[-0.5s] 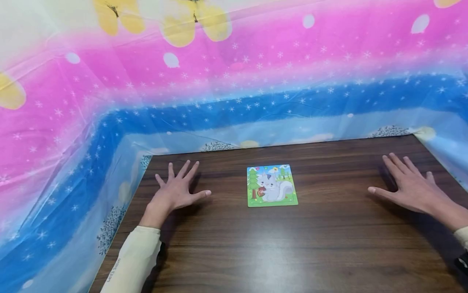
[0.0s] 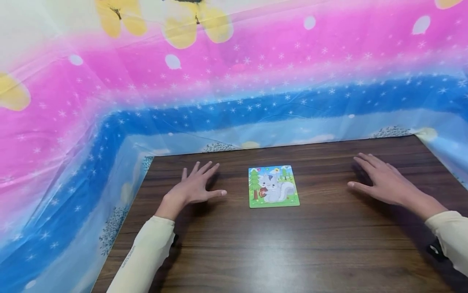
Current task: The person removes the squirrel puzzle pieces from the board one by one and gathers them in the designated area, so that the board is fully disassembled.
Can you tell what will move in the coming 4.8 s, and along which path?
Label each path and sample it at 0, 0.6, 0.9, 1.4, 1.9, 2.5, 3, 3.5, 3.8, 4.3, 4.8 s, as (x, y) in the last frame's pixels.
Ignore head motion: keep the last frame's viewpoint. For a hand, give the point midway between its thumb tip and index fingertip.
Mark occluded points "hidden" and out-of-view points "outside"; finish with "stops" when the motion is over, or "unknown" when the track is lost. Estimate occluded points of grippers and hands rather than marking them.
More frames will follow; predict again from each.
right hand: (340, 170) (305, 171) (288, 173) (275, 173) (274, 175) (275, 172) stops

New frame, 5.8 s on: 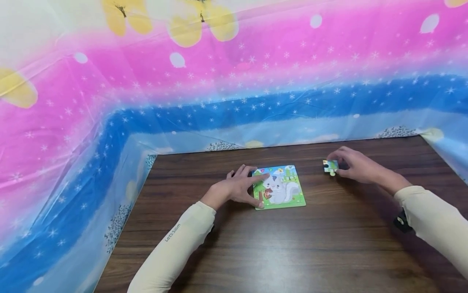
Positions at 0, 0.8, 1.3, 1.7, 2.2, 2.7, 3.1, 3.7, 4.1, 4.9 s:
corner puzzle piece with green tree and sky: (331, 167) (341, 170) stops
blue sky edge puzzle piece: (276, 175) (276, 175) (276, 175) (276, 175) (277, 175) (276, 175) (275, 174) (277, 171) (312, 165) (322, 171)
right hand: (322, 165) (331, 165) (289, 166) (268, 176) (268, 176) (268, 175) (269, 174) (271, 171) (304, 163) (314, 170)

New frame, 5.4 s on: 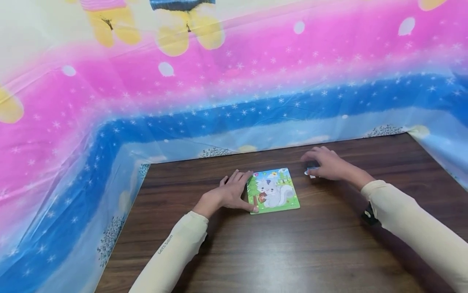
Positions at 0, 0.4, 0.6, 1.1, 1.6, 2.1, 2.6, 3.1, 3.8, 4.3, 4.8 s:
corner puzzle piece with green treetop: (257, 180) (257, 180) (257, 180) (254, 181) (254, 180) (254, 180) (254, 180) (254, 179) (256, 177) (293, 170) (297, 174)
right hand: (296, 166) (264, 176) (254, 180) (249, 181) (249, 183) (247, 182) (248, 182) (250, 180) (254, 175) (285, 167) (291, 173)

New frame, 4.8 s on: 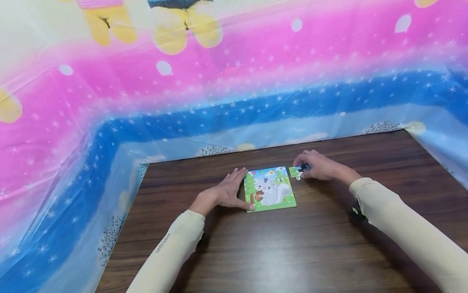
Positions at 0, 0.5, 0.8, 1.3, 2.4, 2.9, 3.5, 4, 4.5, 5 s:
green and white squirrel tail puzzle piece: (283, 187) (283, 187) (283, 187) (283, 186) (283, 186) (279, 186) (279, 186) (279, 186) (280, 186) (290, 179)
right hand: (290, 170) (276, 177) (273, 185) (272, 185) (272, 185) (273, 183) (273, 184) (272, 184) (271, 184) (284, 178)

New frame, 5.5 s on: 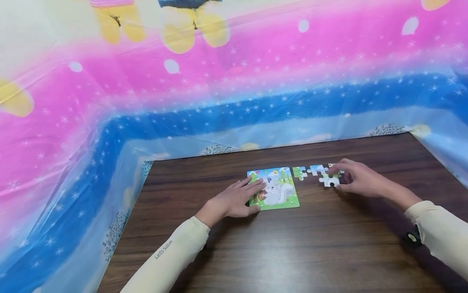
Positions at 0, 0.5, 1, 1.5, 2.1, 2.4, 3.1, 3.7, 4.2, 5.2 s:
green and white squirrel tail puzzle piece: (330, 181) (341, 184) stops
white squirrel body puzzle piece: (272, 188) (272, 188) (272, 188) (272, 188) (272, 188) (272, 187) (271, 186) (271, 185) (281, 180) (322, 187)
right hand: (322, 179) (333, 182) (318, 180) (281, 183) (265, 187) (264, 185) (264, 186) (266, 183) (276, 176) (314, 182)

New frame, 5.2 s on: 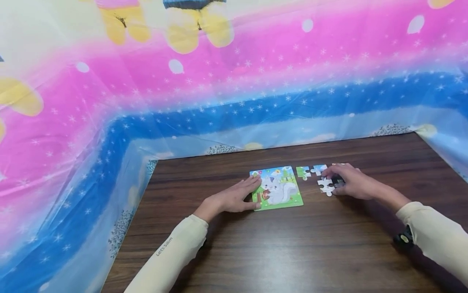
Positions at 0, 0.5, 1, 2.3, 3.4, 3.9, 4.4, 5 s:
right hand: (318, 182) (301, 175) (267, 186) (257, 187) (258, 186) stops

